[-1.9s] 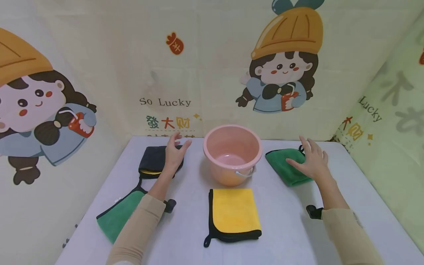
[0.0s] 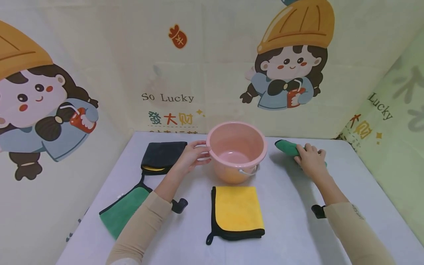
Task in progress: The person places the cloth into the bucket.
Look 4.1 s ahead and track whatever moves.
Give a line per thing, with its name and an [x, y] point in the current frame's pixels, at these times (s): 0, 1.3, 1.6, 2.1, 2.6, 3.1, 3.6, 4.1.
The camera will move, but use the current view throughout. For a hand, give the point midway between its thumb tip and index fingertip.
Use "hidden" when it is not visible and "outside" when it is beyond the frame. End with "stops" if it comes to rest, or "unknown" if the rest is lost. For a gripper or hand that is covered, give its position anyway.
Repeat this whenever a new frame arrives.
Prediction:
green cloth with black trim: [298, 152] [244, 127] [238, 132] [236, 136] [234, 139] [235, 141] [234, 146] [235, 151]
right hand: [299, 153] [245, 135] [236, 141] [229, 147] [226, 151] [226, 157] [227, 157] [260, 118]

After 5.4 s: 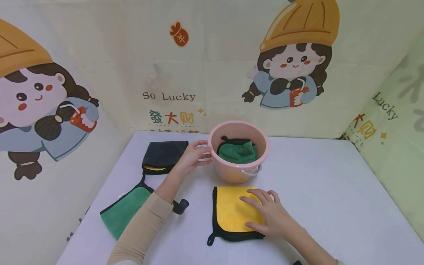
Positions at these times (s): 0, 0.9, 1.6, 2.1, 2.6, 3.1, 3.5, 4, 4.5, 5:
yellow cloth with black trim: [239, 212] [239, 213] [238, 209] [241, 207] [246, 198] [255, 183] [261, 167] [264, 142] [251, 135] [238, 137]
right hand: [242, 215] [237, 226] [240, 222] [244, 216] [252, 208] [263, 187] [266, 167] [270, 146] [254, 138] [239, 141]

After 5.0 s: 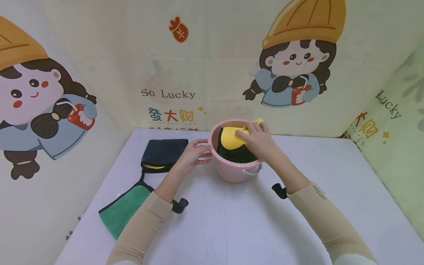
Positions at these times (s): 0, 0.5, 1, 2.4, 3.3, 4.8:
yellow cloth with black trim: [239, 136] [233, 140] [233, 144] [235, 147] [241, 148] [241, 148]
left hand: [210, 144] [210, 144] [210, 144] [210, 144] [210, 144] [191, 158]
right hand: [240, 140] [231, 143] [229, 147] [230, 153] [275, 130] [270, 139]

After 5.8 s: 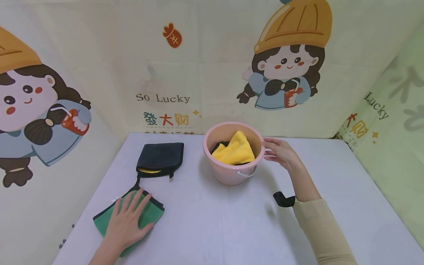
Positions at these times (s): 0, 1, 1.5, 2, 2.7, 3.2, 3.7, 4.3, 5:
green cloth with black trim: [128, 219] [128, 219] [128, 217] [127, 215] [133, 199] [144, 172] [159, 146] [192, 127] [220, 134]
left hand: [150, 212] [145, 219] [145, 215] [144, 212] [148, 193] [160, 168] [175, 143] [208, 127] [237, 137]

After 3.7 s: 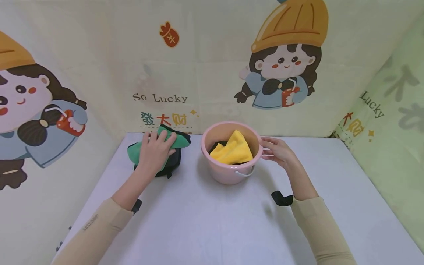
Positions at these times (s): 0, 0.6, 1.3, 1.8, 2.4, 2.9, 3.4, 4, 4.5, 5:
green cloth with black trim: [157, 146] [189, 127] [219, 133] [227, 141] [231, 143] [230, 146] [231, 147] stops
dark gray cloth with yellow lining: [168, 163] [168, 163] [168, 163] [168, 163] [168, 163] [168, 163] [168, 163] [168, 163] [168, 163] [158, 159]
left hand: [173, 143] [206, 126] [235, 136] [246, 146] [249, 149] [246, 153] [244, 156] [233, 137] [187, 127] [172, 149]

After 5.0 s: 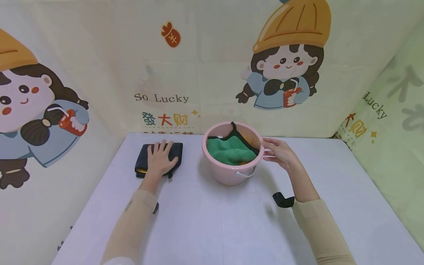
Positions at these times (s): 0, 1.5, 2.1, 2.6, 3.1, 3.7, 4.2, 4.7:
dark gray cloth with yellow lining: [159, 159] [158, 159] [159, 154] [172, 137] [200, 130] [223, 137] [230, 140] [233, 141]
left hand: [173, 150] [168, 159] [167, 151] [181, 133] [208, 129] [235, 139] [246, 147] [247, 150]

